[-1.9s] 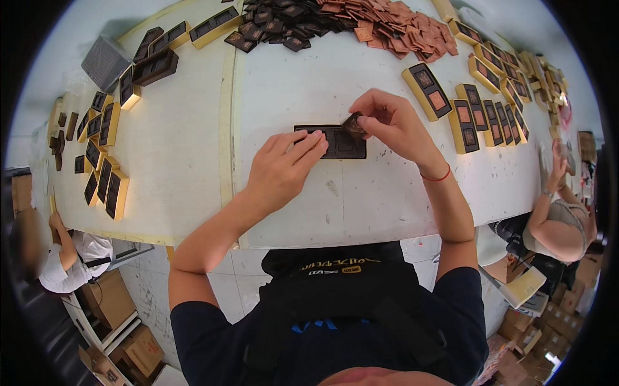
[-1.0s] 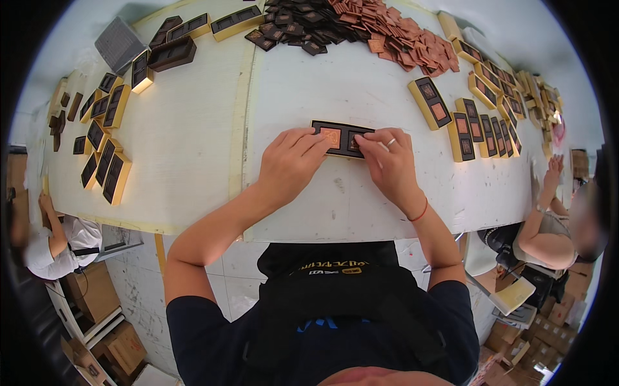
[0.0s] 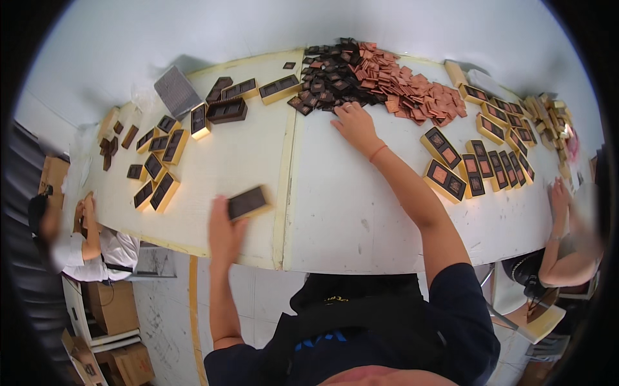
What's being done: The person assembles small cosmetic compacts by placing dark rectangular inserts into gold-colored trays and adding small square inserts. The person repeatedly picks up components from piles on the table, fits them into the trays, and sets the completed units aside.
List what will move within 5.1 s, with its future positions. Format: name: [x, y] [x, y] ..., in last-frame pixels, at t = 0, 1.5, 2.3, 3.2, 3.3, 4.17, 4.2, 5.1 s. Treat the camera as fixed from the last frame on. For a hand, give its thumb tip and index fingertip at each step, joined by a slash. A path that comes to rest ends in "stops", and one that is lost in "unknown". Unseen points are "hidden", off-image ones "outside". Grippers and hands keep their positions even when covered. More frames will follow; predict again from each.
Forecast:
gold tray with dark insert: [248, 203] [364, 186] [366, 186] [437, 168] [438, 169] [446, 172] stops
gold tray with dark insert: [163, 192] [163, 192] [163, 192] [174, 189] [201, 187] [354, 182] [354, 182] [363, 183]
dark brown square: hidden [353, 188] [357, 187] hidden hidden [444, 162] stops
copper square: hidden hidden [379, 187] hidden hidden [452, 181] stops
left hand: [242, 221]/[222, 199] [352, 197]/[356, 193] [348, 198]/[350, 194] [181, 207]/[166, 197] [202, 207]/[190, 194] [351, 199]/[341, 163] [351, 199]/[341, 162] [348, 199]/[348, 187]
right hand: [338, 123]/[339, 112] [387, 108]/[392, 101] [375, 184]/[368, 175] [435, 174]/[434, 161] [419, 152]/[417, 140] [351, 180]/[348, 176] [352, 180]/[348, 176] [358, 110]/[361, 99]

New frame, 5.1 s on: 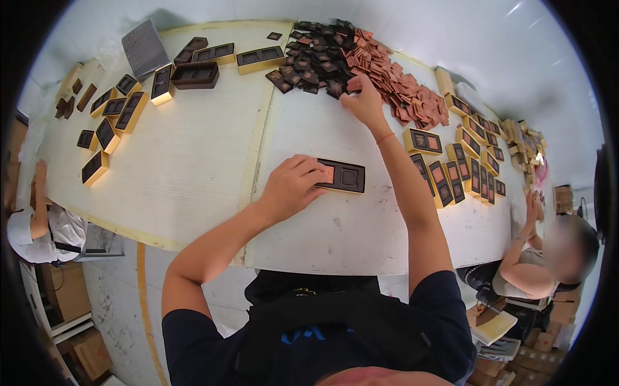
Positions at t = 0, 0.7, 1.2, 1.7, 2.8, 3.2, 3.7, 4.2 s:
gold tray with dark insert: [339, 176] [337, 175] [335, 177] [334, 178] [401, 163] stops
gold tray with dark insert: [94, 168] [94, 168] [94, 168] [94, 168] [341, 203] [345, 201] [343, 191] [342, 197]
copper square: [327, 174] [326, 174] [323, 174] [322, 177] [398, 153] stops
dark brown square: hidden hidden [347, 180] [347, 180] [409, 173] stops
dark brown square: hidden hidden hidden hidden hidden [340, 96] [328, 168] [339, 164]
left hand: [320, 191]/[324, 179] [318, 190]/[321, 177] [318, 190]/[322, 171] [322, 195]/[322, 161] [320, 222]/[336, 182] [306, 209]/[317, 171] [310, 208]/[314, 175] [311, 216]/[314, 182]
right hand: [342, 96]/[348, 86] [337, 87]/[340, 85] [357, 181]/[353, 173] [355, 194]/[348, 179] [334, 99]/[336, 94] [340, 105]/[343, 90] [344, 160]/[338, 149] [341, 167]/[342, 161]

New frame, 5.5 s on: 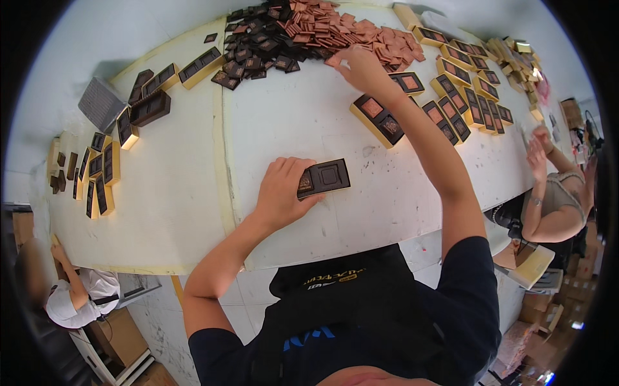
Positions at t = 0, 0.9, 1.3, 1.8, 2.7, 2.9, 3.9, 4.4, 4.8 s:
gold tray with dark insert: [322, 179] [315, 177] [320, 193] [425, 165] [438, 165] stops
gold tray with dark insert: [202, 67] [202, 67] [202, 67] [202, 67] [257, 162] [293, 153] [311, 150] stops
dark brown square: [305, 181] [305, 178] [318, 191] [421, 162] hidden hidden [435, 163] stops
copper square: [334, 61] [323, 175] [333, 191] [379, 181] [451, 166] stops
dark brown square: hidden hidden hidden hidden [287, 64] [285, 98] [302, 151] stops
copper square: hidden hidden hidden hidden hidden hidden hidden [337, 119] [329, 143]
left hand: [318, 196]/[312, 164] [317, 195]/[311, 160] [324, 209]/[324, 172] [175, 103]/[164, 86] [249, 186]/[231, 155] [283, 175]/[266, 134] [293, 170]/[296, 162] stops
right hand: [331, 73]/[336, 65] [334, 173]/[317, 168] [345, 205]/[333, 187] [422, 183]/[425, 167] [285, 60]/[288, 63] [290, 91]/[288, 96] [369, 65]/[368, 61] [334, 113]/[325, 108] [328, 140]/[325, 136]

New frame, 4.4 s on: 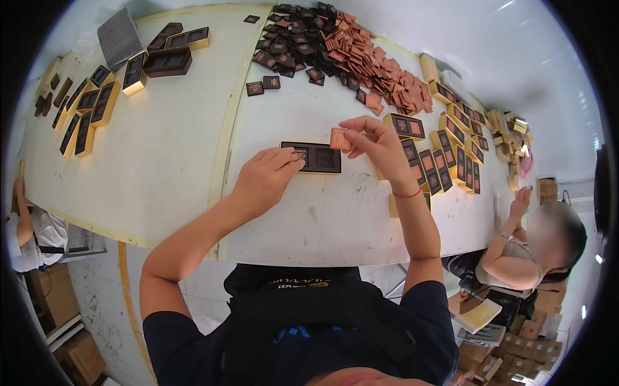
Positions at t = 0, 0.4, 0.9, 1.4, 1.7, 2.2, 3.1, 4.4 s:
gold tray with dark insert: [311, 157] [311, 158] [326, 171] [385, 187] [391, 186] stops
gold tray with dark insert: [84, 134] [84, 134] [84, 134] [80, 150] [240, 160] [324, 170] [317, 173] [319, 174]
dark brown square: [299, 156] [299, 157] [319, 168] [378, 180] stops
copper square: [340, 139] [325, 159] [361, 178] [394, 196] stops
left hand: [290, 172]/[301, 162] [290, 174]/[299, 166] [236, 143]/[233, 123] [89, 158]/[77, 163] [224, 190]/[213, 158] [290, 182]/[304, 148] [287, 189]/[300, 154] [288, 188]/[300, 154]
right hand: [349, 133]/[341, 125] [333, 156]/[331, 150] [343, 190]/[338, 169] [390, 196]/[398, 177] [376, 106]/[372, 99] [338, 161]/[335, 157] [325, 176]/[318, 161] [312, 167]/[301, 160]

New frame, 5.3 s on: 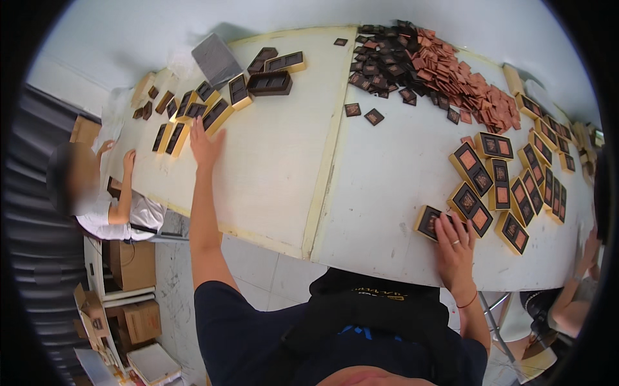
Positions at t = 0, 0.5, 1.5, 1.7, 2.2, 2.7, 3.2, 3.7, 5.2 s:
gold tray with dark insert: [471, 169] [471, 169] [471, 169] [471, 169] [471, 169] [471, 169] [471, 169] [471, 169] [486, 174]
gold tray with dark insert: [513, 232] [513, 232] [513, 232] [513, 232] [513, 232] [513, 232] [513, 232] [513, 232] [533, 239]
gold tray with dark insert: [437, 226] [492, 194] stops
gold tray with dark insert: [217, 115] [262, 161] [416, 190] [413, 189] [420, 190] [425, 191] [424, 191] [425, 191] [507, 246]
gold tray with dark insert: [494, 146] [494, 146] [494, 146] [494, 146] [494, 146] [494, 146] [494, 146] [494, 146] [506, 140]
copper square: [467, 159] [467, 159] [467, 159] [467, 159] [467, 159] [467, 159] [467, 159] [467, 159] [487, 180]
dark brown square: [431, 223] [487, 187] [495, 186] stops
dark brown square: hidden hidden [407, 186] [404, 189] [407, 188] [410, 187] [408, 187] [410, 188] [502, 239]
copper square: hidden hidden hidden hidden hidden hidden [437, 189] [438, 183] [511, 255]
left hand: [220, 128]/[201, 118] [257, 173]/[244, 163] [404, 210]/[404, 159] [404, 210]/[401, 157] [400, 206]/[407, 198] [398, 202]/[403, 196] [399, 202]/[402, 195] [399, 204]/[404, 195] [491, 170]/[491, 147]
right hand: [439, 244]/[439, 220] [489, 209]/[494, 188] [413, 187]/[406, 174] [409, 193]/[403, 182] [433, 166]/[433, 159] [454, 135]/[455, 127] [440, 185]/[433, 174] [444, 185]/[443, 176] [488, 249]/[526, 231]

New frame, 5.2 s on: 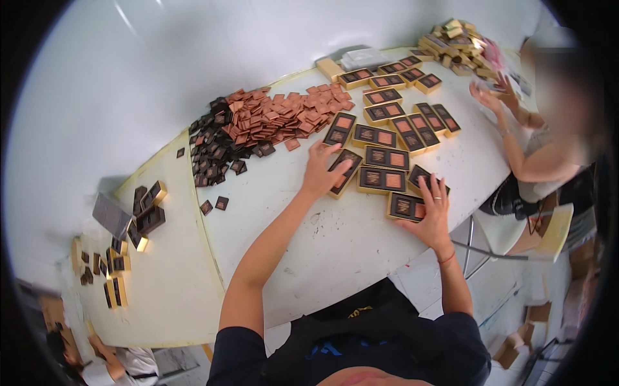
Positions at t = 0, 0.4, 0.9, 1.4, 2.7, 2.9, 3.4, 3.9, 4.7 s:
gold tray with dark insert: [343, 172] [366, 155] [372, 149] stops
gold tray with dark insert: [427, 181] [438, 154] stops
gold tray with dark insert: [409, 207] [429, 178] stops
gold tray with dark insert: [136, 237] [136, 237] [136, 237] [136, 237] [136, 235] [134, 249] [229, 291] [286, 248] [288, 251]
gold tray with dark insert: [339, 130] [358, 114] stops
copper square: [339, 179] [362, 160] hidden hidden [360, 161] stops
dark brown square: [401, 206] [425, 178] stops
copper square: [420, 210] [441, 176] stops
dark brown square: hidden hidden hidden hidden [282, 228] [282, 228] [288, 226] [288, 237] [288, 257]
pile of dark brown squares: [215, 145] [215, 145] [215, 145] [224, 151] [227, 189] stops
pile of copper squares: [283, 114] [283, 114] [286, 114] [289, 117] [268, 138] stops
left hand: [347, 164]/[337, 145] [356, 144]/[341, 125] [203, 168]/[190, 166] [206, 121]/[205, 119] [149, 233]/[142, 236] [149, 245]/[142, 249] [238, 312]/[224, 296] [284, 269]/[270, 237] [285, 276]/[281, 256]
right hand: [398, 222]/[419, 179] [419, 180]/[429, 139] [318, 88]/[335, 85] [310, 89]/[325, 84] [296, 211]/[277, 202] [292, 208]/[282, 199] [287, 235]/[279, 214] [296, 260]/[277, 254] [296, 211]/[291, 204]

